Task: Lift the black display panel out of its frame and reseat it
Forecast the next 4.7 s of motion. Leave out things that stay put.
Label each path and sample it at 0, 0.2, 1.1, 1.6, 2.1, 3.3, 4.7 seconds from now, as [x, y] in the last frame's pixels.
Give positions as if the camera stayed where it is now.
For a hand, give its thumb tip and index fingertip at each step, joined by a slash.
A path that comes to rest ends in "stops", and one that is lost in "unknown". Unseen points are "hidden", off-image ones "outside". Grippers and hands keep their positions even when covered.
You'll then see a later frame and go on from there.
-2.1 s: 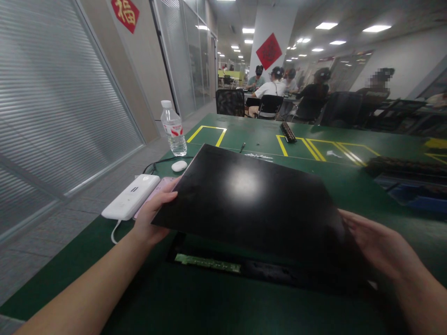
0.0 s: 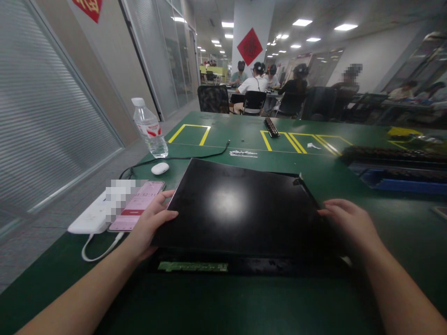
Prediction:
left hand: [184, 212]/[181, 193] [184, 213]/[182, 194] [189, 206]/[186, 186] [190, 206]/[186, 186] [185, 204]/[186, 187] [188, 215]/[187, 200] [177, 253]/[197, 215]

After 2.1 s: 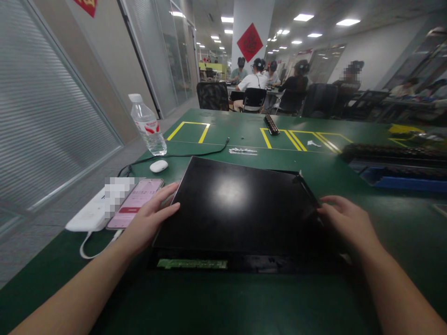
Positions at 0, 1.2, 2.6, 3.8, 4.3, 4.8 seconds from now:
left hand: [184, 201]/[184, 184] [187, 212]/[186, 197] [176, 250]/[196, 213] [176, 216]/[183, 205] stops

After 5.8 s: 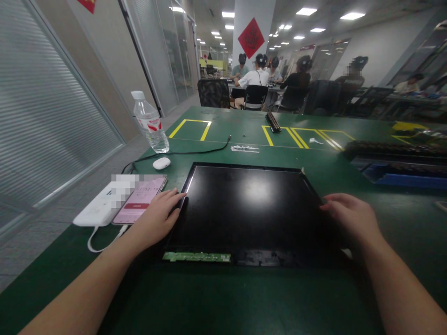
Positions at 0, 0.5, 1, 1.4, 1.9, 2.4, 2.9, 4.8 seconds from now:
black display panel: [250, 207] [250, 207] [249, 205] [248, 205] [248, 204] [247, 203] [244, 202] [279, 199]
left hand: [181, 208]/[186, 195] [178, 207]/[189, 192] [180, 201]/[182, 183] [189, 205]/[184, 185] [190, 203]/[188, 187] [192, 202]/[188, 185] [188, 200]/[186, 180] [175, 189]/[187, 182]
right hand: [328, 204]/[324, 200] [326, 204]/[321, 204] [324, 203]/[318, 204] [324, 204]/[317, 204] [323, 203]/[316, 202] [322, 204]/[316, 201] [320, 204]/[315, 198] [357, 212]/[360, 201]

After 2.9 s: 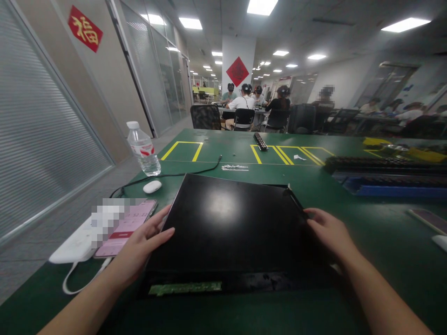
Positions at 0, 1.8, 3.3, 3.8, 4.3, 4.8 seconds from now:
black display panel: [234, 223] [266, 218] [335, 199] [327, 198] [329, 198] [331, 198]
left hand: [178, 226]/[177, 204] [165, 215]/[178, 206] [180, 238]/[190, 228] stops
right hand: [308, 220]/[303, 214] [341, 226]/[342, 215] [347, 220]/[358, 216] [336, 220]/[349, 216] unknown

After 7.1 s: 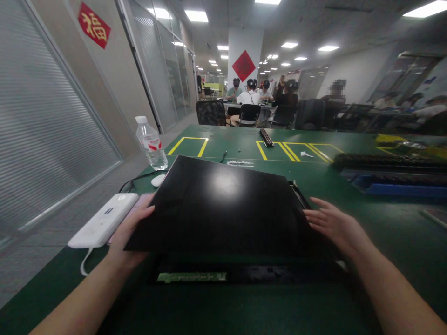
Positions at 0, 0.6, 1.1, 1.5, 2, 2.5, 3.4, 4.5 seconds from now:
black display panel: [227, 207] [236, 211] [239, 214] [240, 215] [240, 215] [240, 216] [239, 215] [241, 219]
left hand: [161, 202]/[168, 187] [178, 207]/[181, 193] [181, 212]/[183, 196] [182, 213]/[184, 198] [184, 213]/[186, 199] [184, 213]/[187, 201] [185, 214]/[186, 199] [185, 220]/[185, 207]
right hand: [317, 209]/[310, 199] [320, 208]/[318, 205] [319, 208]/[318, 208] [317, 211]/[315, 211] stops

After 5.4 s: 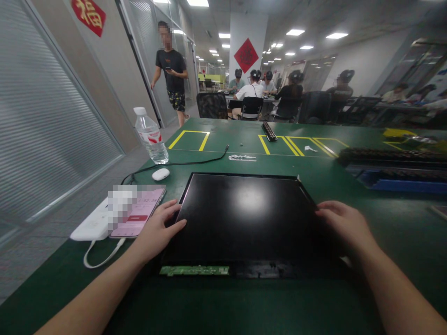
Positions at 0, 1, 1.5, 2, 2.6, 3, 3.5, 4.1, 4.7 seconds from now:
left hand: [187, 219]/[187, 208] [185, 221]/[185, 210] [184, 220]/[184, 209] [185, 220]/[185, 209] [185, 220]/[185, 211] [185, 219]/[185, 209] [186, 221]/[185, 209] [185, 248]/[197, 217] [180, 255]/[202, 228]

